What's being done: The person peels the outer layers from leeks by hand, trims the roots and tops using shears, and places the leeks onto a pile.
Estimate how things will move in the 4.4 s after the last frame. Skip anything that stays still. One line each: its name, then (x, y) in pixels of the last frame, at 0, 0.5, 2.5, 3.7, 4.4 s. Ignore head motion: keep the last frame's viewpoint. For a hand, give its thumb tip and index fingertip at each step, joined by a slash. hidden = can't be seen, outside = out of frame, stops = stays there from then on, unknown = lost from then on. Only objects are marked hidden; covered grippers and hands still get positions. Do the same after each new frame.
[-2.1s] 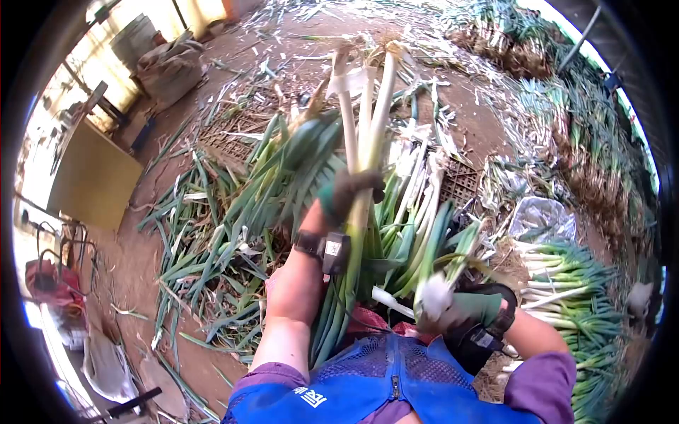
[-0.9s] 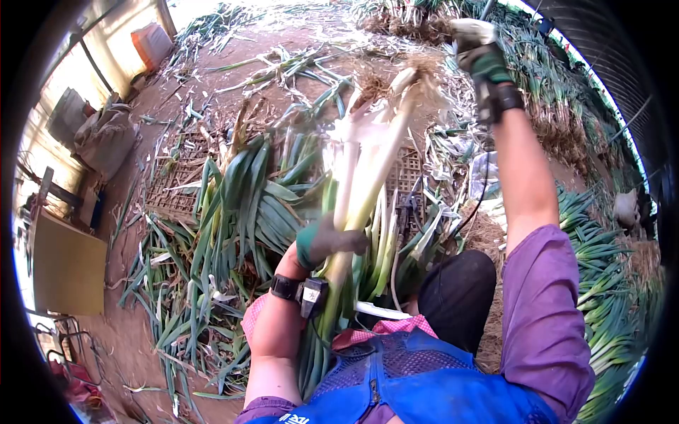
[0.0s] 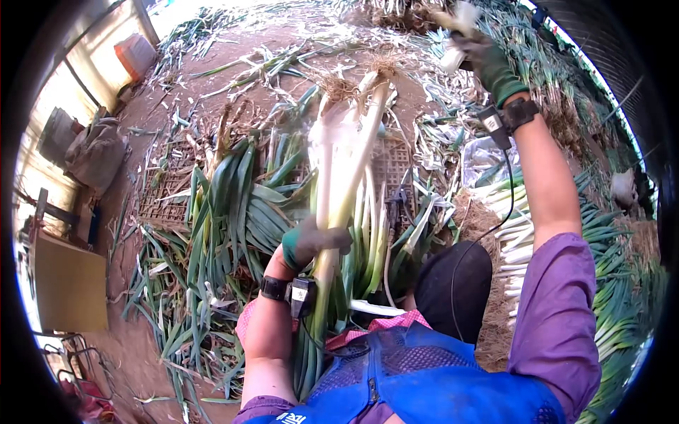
bunch of white-stemmed leeks: (332, 228) (342, 235) (336, 231) (443, 229) (527, 277)
left hand: (347, 238)/(348, 227) (360, 244)/(360, 234) (358, 235)/(352, 225) (592, 105)/(543, 45) (468, 256)/(480, 226)
right hand: (453, 38)/(449, 38) (389, 116)/(391, 117) (463, 53)/(461, 55) unknown

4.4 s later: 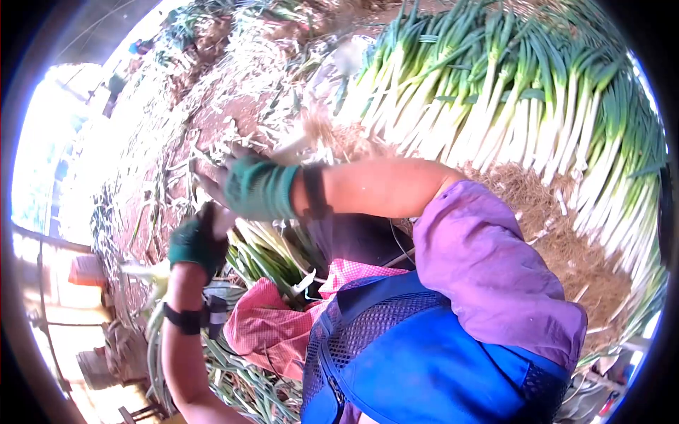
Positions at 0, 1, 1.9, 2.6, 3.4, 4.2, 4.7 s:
bunch of white-stemmed leeks: (221, 217) (415, 72) (405, 89) (401, 89) (349, 93) stops
left hand: (219, 232)/(208, 210) (286, 180)/(279, 164) (291, 223)/(285, 217) (260, 242)/(254, 238) (255, 256)/(248, 258) (245, 259)/(239, 257) (241, 252)/(236, 251)
right hand: (238, 204)/(216, 182) (394, 82)/(398, 90) (384, 105)/(388, 110) (388, 100)/(406, 107) (331, 138)/(335, 141) (364, 154)/(372, 154) (361, 165)/(360, 164)

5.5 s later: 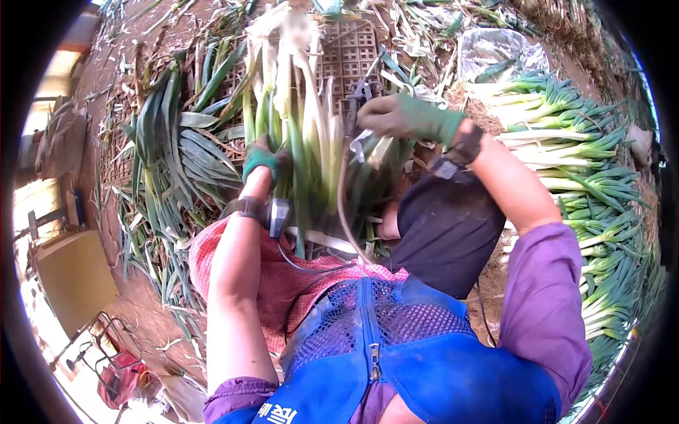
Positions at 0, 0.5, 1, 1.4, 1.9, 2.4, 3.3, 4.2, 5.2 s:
bunch of leeks with loose skins: (286, 132) (272, 137) (221, 155) (231, 126) (236, 160) (204, 177) (140, 197) (196, 172) (239, 169)
left hand: (286, 149)/(269, 138) (295, 153)/(276, 130) (173, 136)/(192, 130) (213, 139)/(214, 131) (198, 124)/(225, 135) (185, 141)/(186, 141) (123, 168)/(130, 166) (174, 143)/(188, 127) (243, 168)/(253, 163)
right hand: (366, 122)/(365, 123) (272, 105)/(287, 107) (292, 119)/(306, 118) (285, 120)/(302, 110) (238, 169)/(237, 150) (272, 34)/(280, 32) (261, 91)/(269, 97) (245, 203)/(230, 180) outside

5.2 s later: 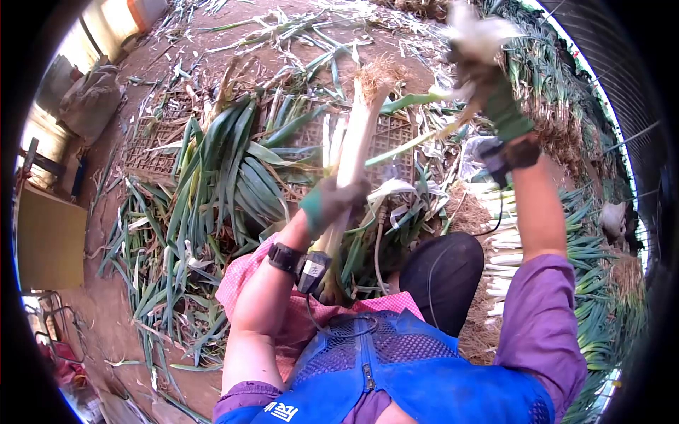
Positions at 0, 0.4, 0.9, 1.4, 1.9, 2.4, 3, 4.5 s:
bunch of leeks with loose skins: (343, 196) (349, 197) (309, 188) (266, 187) (263, 184) (258, 187) (229, 189) (254, 19)
handful of stripped leek leaves: (424, 138) (391, 164) (371, 183) (330, 225) (315, 221) (350, 133) (358, 144) (358, 144)
left hand: (365, 192)/(363, 193) (371, 182)/(366, 181) (326, 163)/(330, 163) (275, 163)/(284, 161) (271, 164)/(283, 160) (262, 170)/(275, 162) (205, 152)/(219, 145) unknown
right hand: (462, 63)/(459, 57) (368, 115)/(378, 102) (398, 115)/(395, 112) (346, 213)/(343, 210) (317, 212)/(301, 207) (353, 49)/(361, 26) (346, 277)/(340, 269) (416, 300)/(405, 281)

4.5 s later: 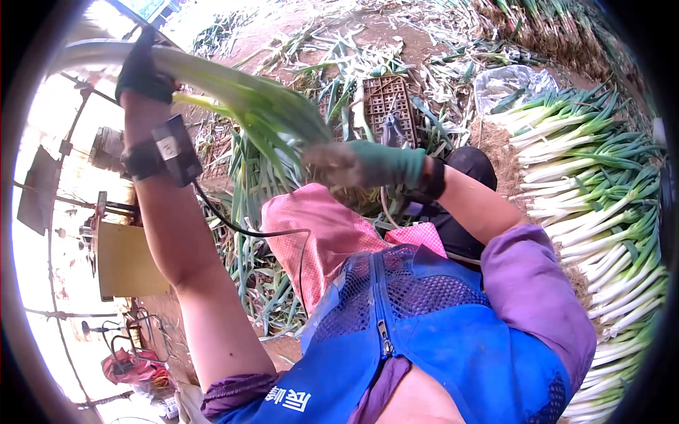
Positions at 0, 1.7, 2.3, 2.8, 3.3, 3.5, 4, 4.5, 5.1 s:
bunch of leeks with loose skins: (191, 72) (274, 110) (434, 149) (652, 140) (637, 301) (633, 300) (631, 301) (639, 290) hidden
left hand: (145, 30)/(157, 40) (278, 102)/(290, 89) (441, 167)/(449, 157) (481, 70)/(478, 48) (447, 108)/(445, 101) (427, 119)/(427, 114) (384, 131)/(386, 134) (355, 157)/(352, 159) (281, 146)/(279, 150)
right hand: (332, 161)/(311, 145) (413, 12)/(417, 14) (461, 153)/(458, 140) unknown

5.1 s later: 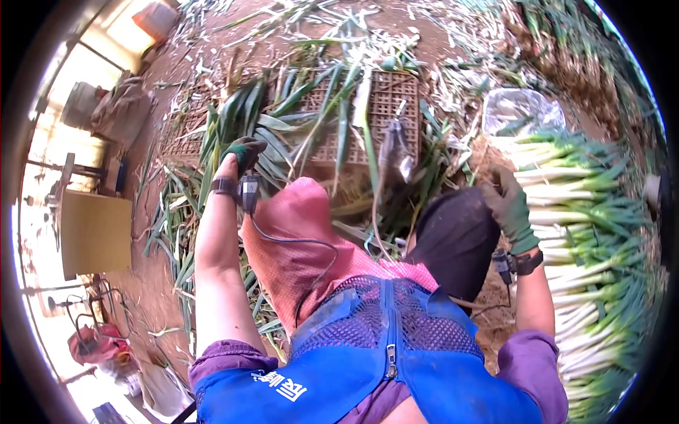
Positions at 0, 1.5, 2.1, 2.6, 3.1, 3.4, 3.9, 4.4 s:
bunch of dirty unpeeled leeks: (233, 111) (229, 111) (233, 107) (285, 109) (184, 98) (252, 59) (285, 138) (306, 160)
shears air hose: (376, 225) (376, 225) (376, 225) (376, 225) (376, 225) (379, 211) (375, 226) (370, 231)
left hand: (267, 141)/(263, 146) (235, 102)/(214, 103) (238, 106)/(240, 107) (305, 115)/(303, 106) (209, 74)/(205, 81) (282, 29)/(275, 40) (294, 135)/(290, 135) (310, 156)/(303, 162)
right hand: (486, 185)/(490, 169) (420, 146)/(420, 144) (412, 143)/(414, 142) (423, 144)/(426, 142) (415, 193)/(419, 189) (375, 233)/(381, 216) (373, 226)/(378, 226) (361, 227)/(362, 233)

